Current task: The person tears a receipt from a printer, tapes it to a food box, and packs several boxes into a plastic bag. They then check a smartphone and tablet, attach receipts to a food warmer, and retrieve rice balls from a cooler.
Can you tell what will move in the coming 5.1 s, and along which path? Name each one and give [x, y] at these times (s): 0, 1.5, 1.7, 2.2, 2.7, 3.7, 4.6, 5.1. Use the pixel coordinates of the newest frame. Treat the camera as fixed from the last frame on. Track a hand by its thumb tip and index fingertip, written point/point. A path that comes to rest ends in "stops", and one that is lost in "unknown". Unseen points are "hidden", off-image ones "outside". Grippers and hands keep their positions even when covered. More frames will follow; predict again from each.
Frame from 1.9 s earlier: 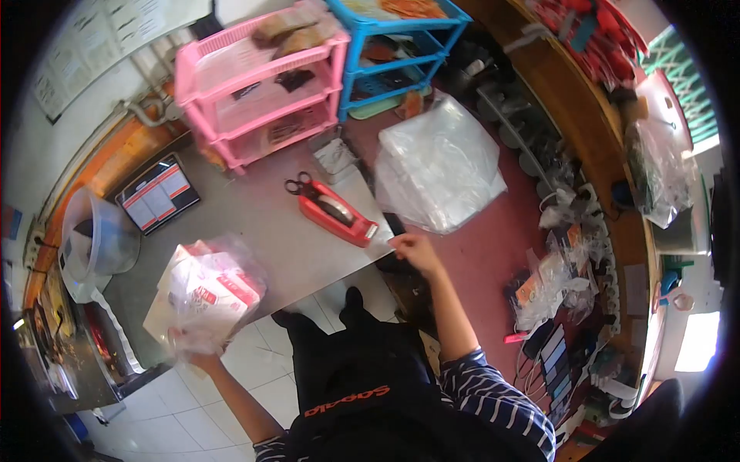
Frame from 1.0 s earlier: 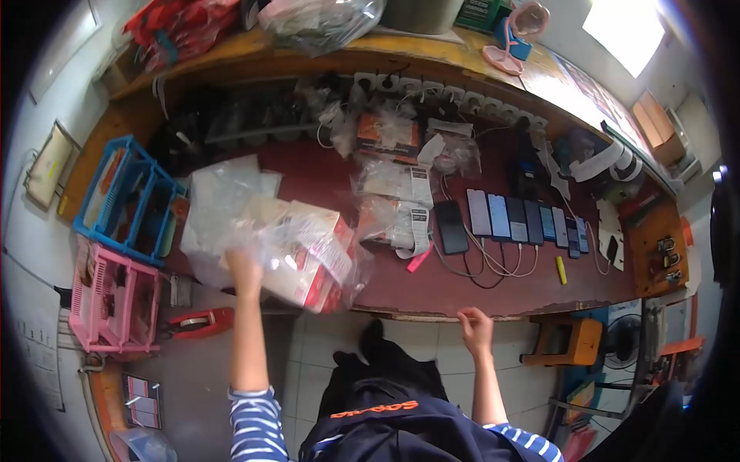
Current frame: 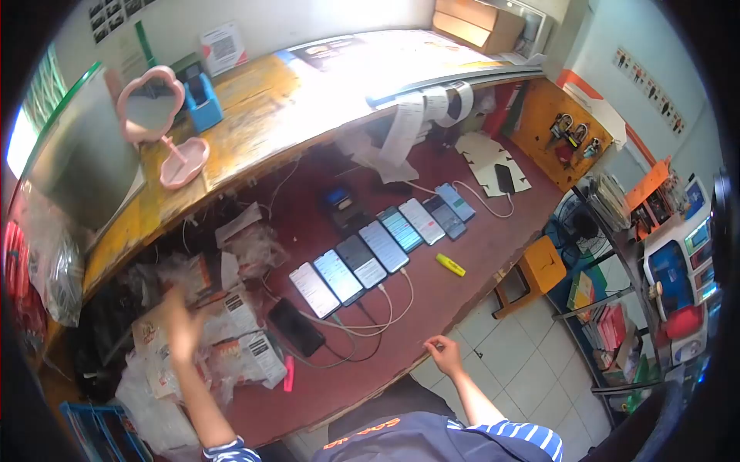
plastic bag of food boxes: [168, 344] [117, 376] [118, 366] [120, 387] outside hidden hidden hidden
left hand: [203, 314]/[182, 287] [176, 382]/[156, 357] [180, 385]/[158, 358] [183, 388]/[161, 362] outside outside unknown
right hand: [426, 345]/[427, 344] [174, 367]/[178, 362] [169, 376]/[173, 357] [203, 355]/[214, 357] outside unknown

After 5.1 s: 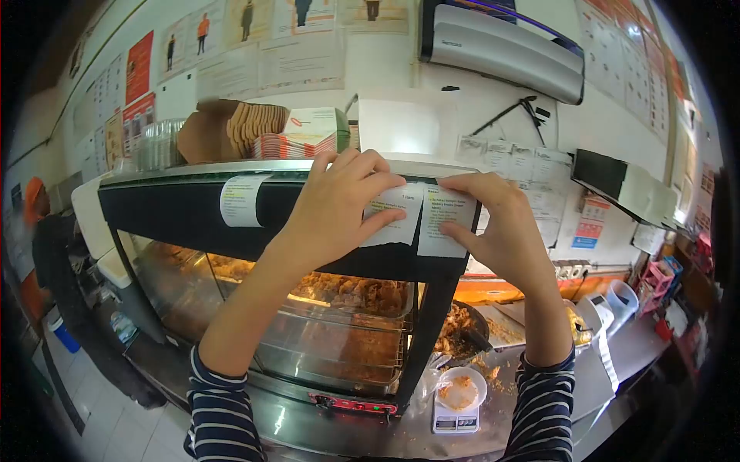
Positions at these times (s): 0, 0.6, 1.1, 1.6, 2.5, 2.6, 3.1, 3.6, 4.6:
curled paper order slip: [240, 201] [336, 211] [343, 211] hidden hidden hidden hidden hidden hidden
orange and navy katsu box: hidden hidden hidden hidden [669, 211] [667, 211] [669, 216] [669, 210] [658, 302]
left hand: [392, 219]/[399, 182] [311, 201]/[324, 179] [323, 331]/[309, 304] unknown
right hand: [451, 219]/[451, 187] [459, 200]/[452, 189] [549, 272]/[554, 252] unknown

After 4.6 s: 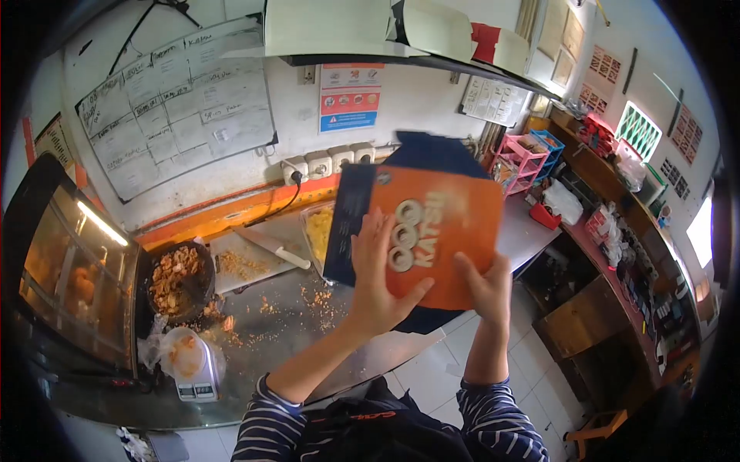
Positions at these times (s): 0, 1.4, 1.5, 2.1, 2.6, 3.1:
orange and navy katsu box: [422, 234] [573, 82] [571, 130] [290, 323] [283, 341] [327, 324]
white paper food box: hidden [459, 32] [425, 73] [242, 349] [204, 349] [204, 349]
left hand: [431, 281]/[390, 217] [497, 78]/[479, 68] [504, 133]/[489, 105] [219, 353]/[219, 345] [275, 349]/[248, 324] [307, 332]/[281, 309]
right hand: [464, 254]/[466, 246] [599, 110]/[597, 104] [583, 168]/[582, 161] [314, 320]/[313, 314] [288, 344]/[293, 343] [334, 322]/[337, 324]

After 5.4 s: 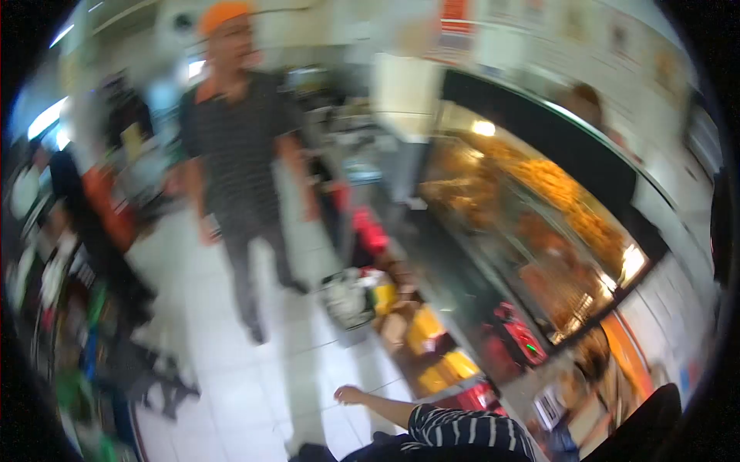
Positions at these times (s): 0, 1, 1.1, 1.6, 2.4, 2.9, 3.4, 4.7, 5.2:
paper-wrapped rice balls: hidden hidden hidden hidden [448, 141] [420, 101] [373, 112] [216, 259] [100, 371]

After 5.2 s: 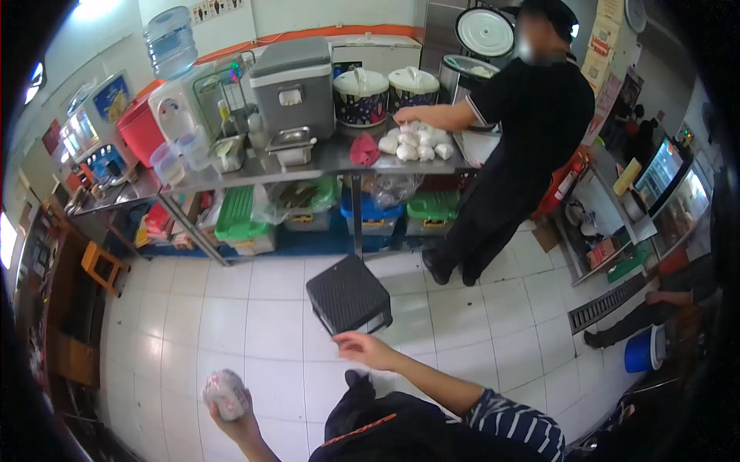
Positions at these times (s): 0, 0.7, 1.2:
paper-wrapped rice balls: [225, 394] [231, 189] [257, 87]
left hand: [210, 405]/[212, 385] [219, 187]/[227, 185] [243, 87]/[258, 87]
right hand: [341, 357]/[332, 340] [377, 134]/[380, 132] [314, 47]/[324, 45]

